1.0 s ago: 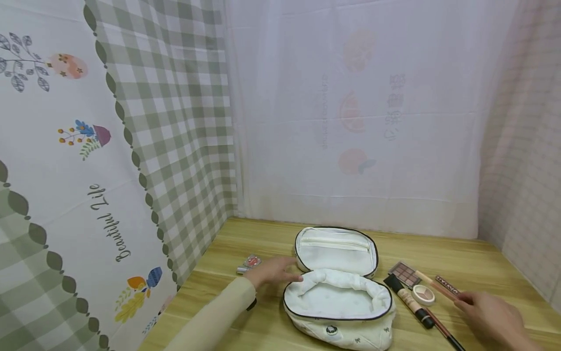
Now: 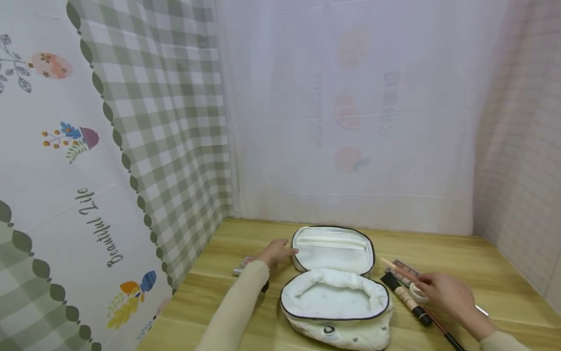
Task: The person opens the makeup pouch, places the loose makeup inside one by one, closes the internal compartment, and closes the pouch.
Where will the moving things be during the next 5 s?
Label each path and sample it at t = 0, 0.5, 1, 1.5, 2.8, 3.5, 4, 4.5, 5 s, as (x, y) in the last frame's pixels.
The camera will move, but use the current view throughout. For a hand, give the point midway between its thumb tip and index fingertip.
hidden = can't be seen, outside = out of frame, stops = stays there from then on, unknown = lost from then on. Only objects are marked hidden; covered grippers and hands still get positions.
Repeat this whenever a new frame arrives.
pink makeup pencil with peach cap: (406, 274) (405, 273) (403, 271) (399, 270) (364, 251) (349, 249) (343, 248) (336, 256) (336, 263)
left hand: (299, 246) (305, 244) (307, 234) (316, 223) (318, 231) (314, 235) stops
right hand: (423, 285) (424, 282) (422, 281) (417, 277) (382, 258) (366, 253) (362, 250) (355, 257) (359, 262)

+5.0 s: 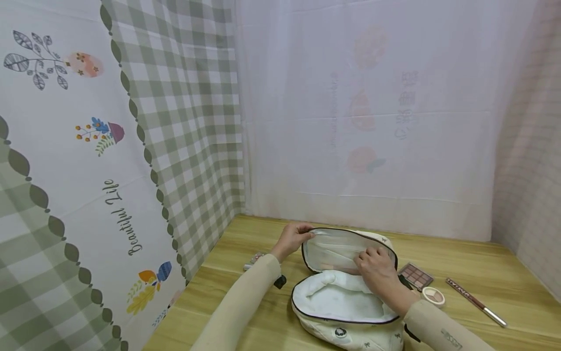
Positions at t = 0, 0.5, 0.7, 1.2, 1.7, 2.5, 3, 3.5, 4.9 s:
right hand: (369, 264) (369, 264) (369, 264) (366, 264) (374, 265) (424, 266) (453, 273) (485, 290) unknown

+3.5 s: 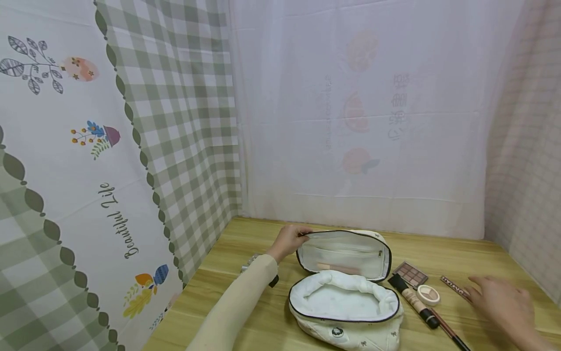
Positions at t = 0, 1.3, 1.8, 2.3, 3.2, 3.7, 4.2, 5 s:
brown lettered pencil with silver cap: (461, 292) hidden hidden hidden (442, 271) (423, 262) (399, 256) (376, 249)

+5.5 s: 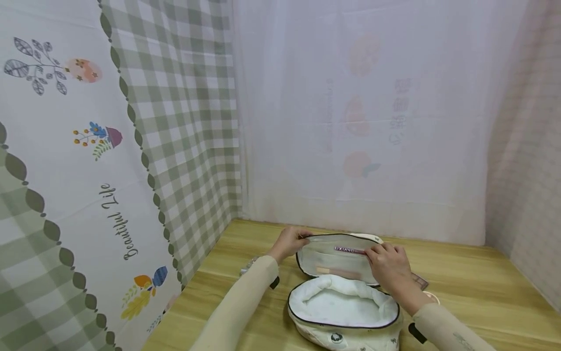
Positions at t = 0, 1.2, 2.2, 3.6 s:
brown lettered pencil with silver cap: (362, 253) (348, 265) (347, 271) (347, 271)
right hand: (374, 255) (363, 261) (371, 260) (422, 277)

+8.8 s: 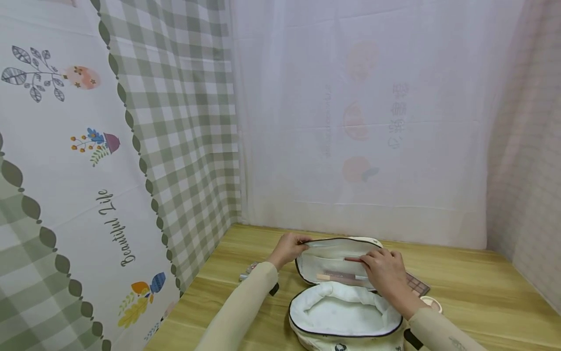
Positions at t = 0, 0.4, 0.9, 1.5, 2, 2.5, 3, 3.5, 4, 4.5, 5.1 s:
pair of thin reddish-brown and black pencils: (361, 260) (353, 258) (348, 268) stops
left hand: (317, 246) (317, 246) (317, 245) (318, 245) (319, 244) (320, 239) (318, 250) (314, 276) (316, 305) (312, 315) (312, 323)
right hand: (368, 265) (360, 262) (357, 263) (363, 264) (362, 261) (370, 264) (389, 265) (408, 268) (432, 274) (431, 281) (424, 282)

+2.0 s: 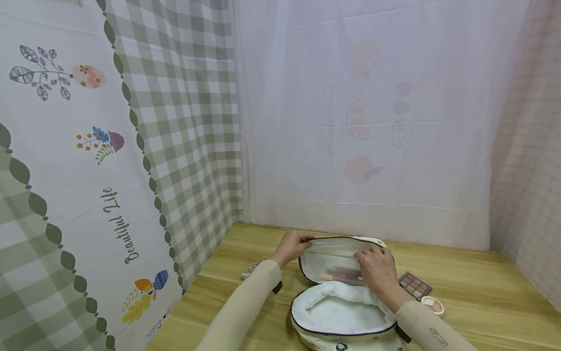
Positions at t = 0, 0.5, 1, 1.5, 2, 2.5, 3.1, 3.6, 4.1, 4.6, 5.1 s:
square eyeshadow palette: (415, 286) (415, 286) (415, 286) (415, 286) (415, 286) (415, 286) (411, 284) (410, 282) (410, 281) (413, 279) (407, 268)
left hand: (320, 243) (321, 239) (319, 250) (316, 275) (317, 303) (313, 314) (314, 322) stops
right hand: (364, 260) (372, 263) (391, 265) (409, 268) (434, 274) (433, 281) (426, 282) (422, 290) (424, 294) (427, 284) (419, 270)

